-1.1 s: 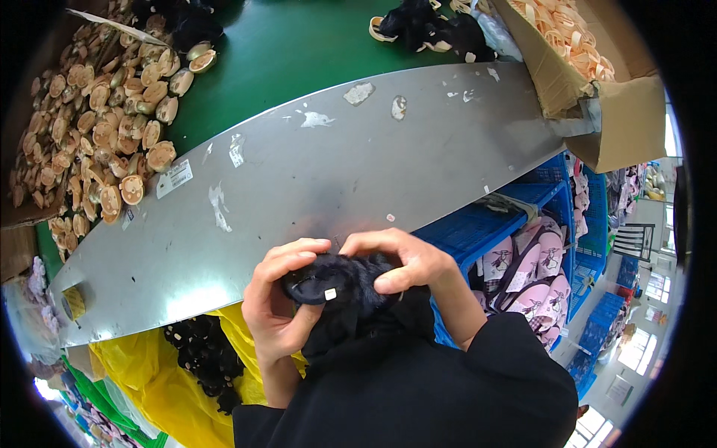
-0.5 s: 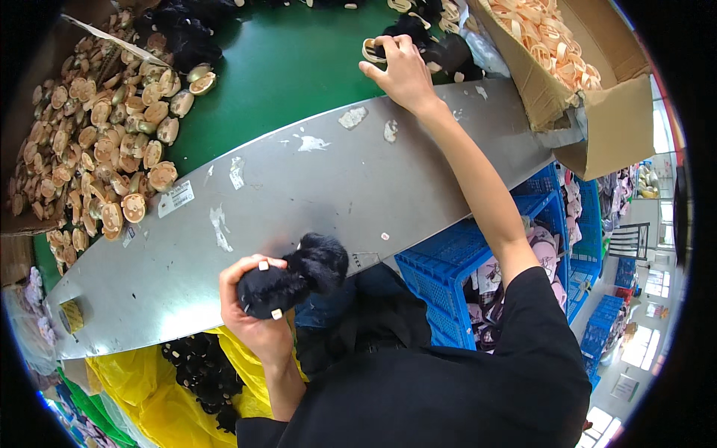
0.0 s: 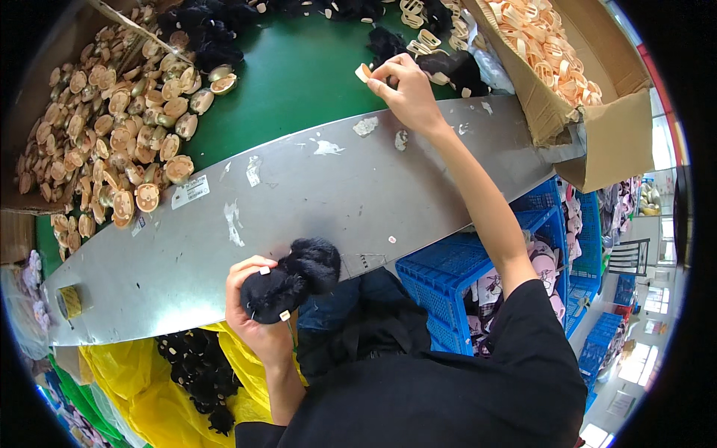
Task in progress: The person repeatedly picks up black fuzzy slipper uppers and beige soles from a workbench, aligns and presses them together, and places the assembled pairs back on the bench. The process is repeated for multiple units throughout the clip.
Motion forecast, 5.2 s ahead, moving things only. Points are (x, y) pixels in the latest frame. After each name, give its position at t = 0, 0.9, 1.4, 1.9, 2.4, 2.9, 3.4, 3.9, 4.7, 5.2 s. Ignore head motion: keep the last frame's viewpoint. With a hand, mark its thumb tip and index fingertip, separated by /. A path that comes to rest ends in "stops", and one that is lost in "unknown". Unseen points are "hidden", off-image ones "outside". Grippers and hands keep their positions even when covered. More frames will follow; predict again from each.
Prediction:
black fuzzy fabric piece: (290, 281) (308, 293) (301, 300) (302, 293) (294, 292) (336, 301) (344, 301) (335, 301) (285, 300) (302, 274)
beige slotted plastic sole: (366, 74) (357, 317) (344, 313) (339, 314) (332, 300) (326, 303) (332, 314) (333, 332) (322, 323) (339, 294)
left hand: (279, 279)/(265, 273) (324, 285)/(305, 271) (322, 295)/(313, 274) (328, 290)/(304, 276) (312, 291)/(294, 278) (317, 295)/(300, 278) (317, 316)/(283, 275) (313, 326)/(294, 297) (246, 296)/(272, 274) (317, 294)/(284, 260)
right hand: (370, 84)/(375, 83) (323, 297)/(325, 276) (306, 285)/(319, 264) (304, 291)/(307, 262) (305, 310)/(314, 253) (312, 317)/(317, 258) (308, 335)/(315, 272) (320, 323)/(321, 290) (309, 326)/(324, 297) (337, 279)/(325, 284)

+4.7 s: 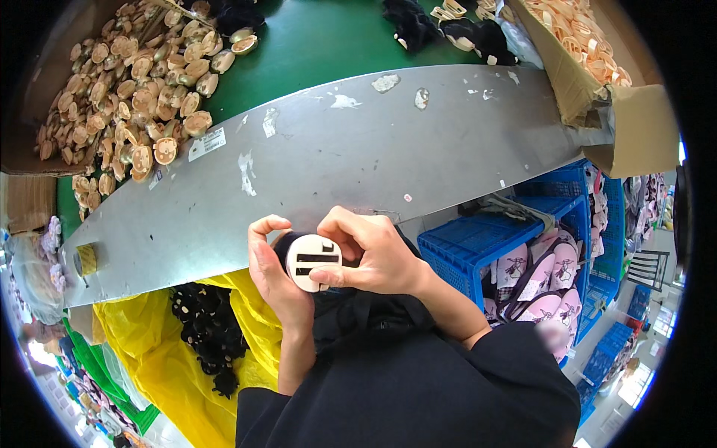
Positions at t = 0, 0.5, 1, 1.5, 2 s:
black fuzzy fabric piece: (289, 249) (309, 223) (308, 206) (302, 209) (303, 198)
beige slotted plastic sole: (314, 262) (334, 231) (316, 235) (312, 231) (307, 222)
left hand: (250, 241)/(280, 223) (322, 244)/(292, 207) (301, 228)/(299, 223) (289, 234)/(285, 244) (288, 224)/(291, 239)
right hand: (310, 277)/(331, 250) (343, 228)/(333, 237) (313, 250)/(332, 236) (310, 233)/(347, 240) (306, 222)/(335, 229)

